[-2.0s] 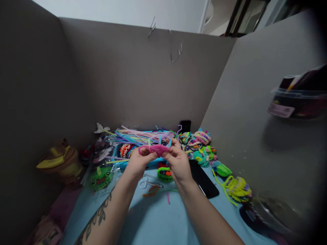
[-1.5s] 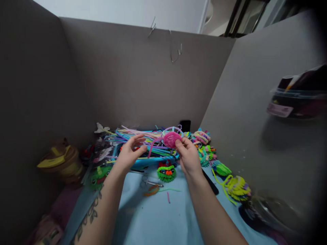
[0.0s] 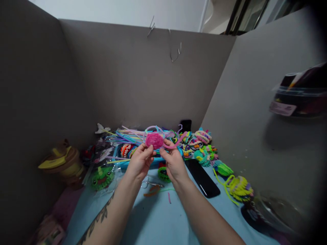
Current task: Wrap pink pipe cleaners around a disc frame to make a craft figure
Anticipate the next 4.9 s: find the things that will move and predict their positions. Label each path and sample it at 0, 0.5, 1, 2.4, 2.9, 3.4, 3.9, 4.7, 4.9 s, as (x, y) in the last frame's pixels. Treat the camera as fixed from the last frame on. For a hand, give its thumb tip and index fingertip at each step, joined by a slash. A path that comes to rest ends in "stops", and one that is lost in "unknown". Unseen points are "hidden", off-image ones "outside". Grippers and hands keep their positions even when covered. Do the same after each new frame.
pink woven pipe cleaner disc: (154, 140) (157, 146) (150, 147) (162, 143) (157, 142) (154, 144) stops
left hand: (155, 146)/(151, 145) (158, 147)/(157, 149) (151, 143)/(147, 151) (157, 147)/(154, 152) (156, 146)/(157, 147) (160, 147)/(160, 148) (157, 146)/(157, 152) (161, 149)/(162, 153) (159, 147)/(158, 155)
right hand: (160, 148)/(162, 141) (161, 149)/(164, 154) (161, 150)/(161, 144) (172, 146)/(172, 149) (165, 153)/(163, 155) (164, 148)/(165, 151) (166, 152)/(168, 153) (164, 150)/(163, 152) (164, 151)/(164, 152)

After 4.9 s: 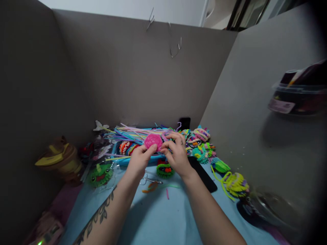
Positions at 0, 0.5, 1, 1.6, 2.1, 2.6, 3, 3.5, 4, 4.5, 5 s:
pink woven pipe cleaner disc: (154, 142) (156, 144) (161, 138) (158, 139) (157, 142) (157, 140) (157, 142) (152, 139) stops
left hand: (157, 144)/(156, 152) (159, 147)/(156, 156) (156, 147)/(150, 140) (157, 149)/(148, 135) (159, 152)/(155, 147) (159, 149)/(148, 134) (160, 151)/(156, 140) (157, 148)/(156, 144) (159, 149)/(156, 144) stops
right hand: (162, 148)/(162, 149) (166, 146)/(166, 147) (168, 143)/(169, 145) (166, 145)/(166, 148) (165, 146)/(164, 148) (165, 146)/(164, 148) (165, 146)/(164, 149) (166, 144)/(163, 138) (172, 143)/(166, 143) (170, 145)/(166, 146) (161, 147)/(161, 145)

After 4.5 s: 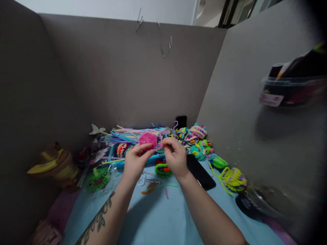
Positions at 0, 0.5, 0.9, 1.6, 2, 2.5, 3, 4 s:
right hand: (165, 145)/(161, 146) (157, 147)/(157, 146) (157, 148)/(160, 144) (159, 151)/(159, 145) (159, 151)/(158, 144) (161, 149)/(164, 140) (158, 146)/(155, 140) (160, 147)/(160, 150)

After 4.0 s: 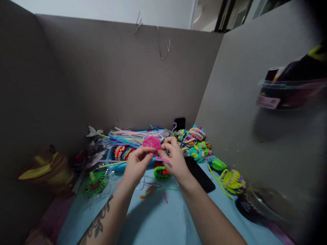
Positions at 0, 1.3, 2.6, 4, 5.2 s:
pink woven pipe cleaner disc: (152, 144) (145, 142) (160, 139) (155, 140) (147, 144)
left hand: (155, 154)/(155, 151) (148, 148)/(146, 144) (150, 149)/(147, 145) (156, 151)/(153, 145) (149, 147)/(142, 138)
right hand: (159, 150)/(159, 153) (159, 149)/(163, 137) (166, 142)/(166, 143) (161, 143)/(163, 147) (159, 145)/(162, 142)

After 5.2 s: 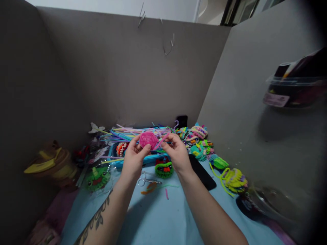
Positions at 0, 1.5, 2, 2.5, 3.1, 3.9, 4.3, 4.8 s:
pink woven pipe cleaner disc: (149, 141) (155, 141) (152, 172) (150, 182) (143, 183) (146, 185) (150, 188) (149, 186)
left hand: (151, 144)/(144, 135) (157, 150)/(149, 137) (155, 180)/(144, 165) (152, 193)/(143, 176) (147, 194)/(143, 187) (150, 196)/(146, 189) (153, 201)/(150, 193) (150, 196)/(149, 191)
right hand: (161, 142)/(163, 139) (163, 142)/(162, 144) (160, 172)/(159, 176) unknown

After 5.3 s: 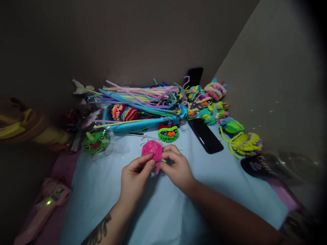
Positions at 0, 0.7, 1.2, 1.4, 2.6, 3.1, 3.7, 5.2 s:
pink woven pipe cleaner disc: (152, 152) (152, 152) (154, 152) (153, 152) (154, 155) (156, 156) (154, 150) (144, 151)
left hand: (154, 161)/(153, 155) (155, 165)/(155, 159) (157, 165)/(157, 160) (155, 164)/(155, 158) (155, 166)/(155, 161) (155, 166)/(155, 163) (154, 165)/(151, 157) (148, 161)/(146, 157)
right hand: (158, 161)/(158, 162) (159, 160)/(165, 163) (161, 161)/(170, 163) (159, 160)/(166, 162) (165, 152)/(166, 152) (165, 153)/(166, 155) (164, 152)/(164, 156) (160, 163)/(155, 151)

